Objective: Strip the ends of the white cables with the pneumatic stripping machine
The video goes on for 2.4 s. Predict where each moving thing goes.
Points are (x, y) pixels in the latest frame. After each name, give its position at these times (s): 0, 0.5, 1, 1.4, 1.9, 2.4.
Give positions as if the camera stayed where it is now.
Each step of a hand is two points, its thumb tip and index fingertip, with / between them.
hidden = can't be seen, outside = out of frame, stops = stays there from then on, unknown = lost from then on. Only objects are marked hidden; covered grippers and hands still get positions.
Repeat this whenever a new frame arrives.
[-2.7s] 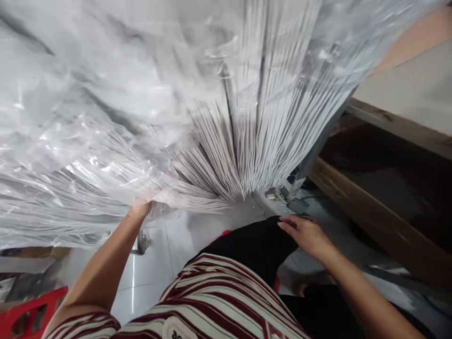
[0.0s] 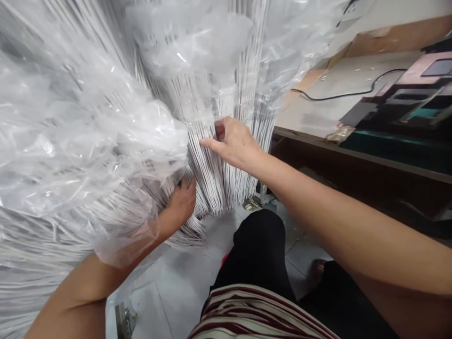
bundle of white cables in plastic wrap: (201, 146) (192, 137) (196, 110) (189, 103) (182, 118) (163, 124)
left hand: (191, 198)/(194, 192) (186, 192)/(189, 188) (214, 180)/(211, 174) (197, 185)/(193, 186) (208, 192)/(205, 191) (223, 168)/(221, 162)
right hand: (202, 142)/(212, 129) (197, 139)/(205, 118) (199, 150)/(199, 149) (232, 118)/(242, 109) (213, 122)/(211, 123) (245, 121)/(248, 133)

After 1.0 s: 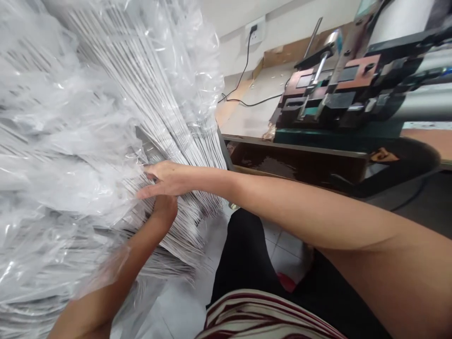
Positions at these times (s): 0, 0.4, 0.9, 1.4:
bundle of white cables in plastic wrap: (155, 137) (148, 132) (145, 146) (130, 154)
left hand: (182, 200)/(179, 195) (168, 210)/(165, 211) (178, 215)/(177, 214) (190, 185)/(188, 180)
right hand: (141, 191)/(150, 184) (175, 148)/(183, 138) (156, 158)/(160, 155) (186, 149)/(194, 156)

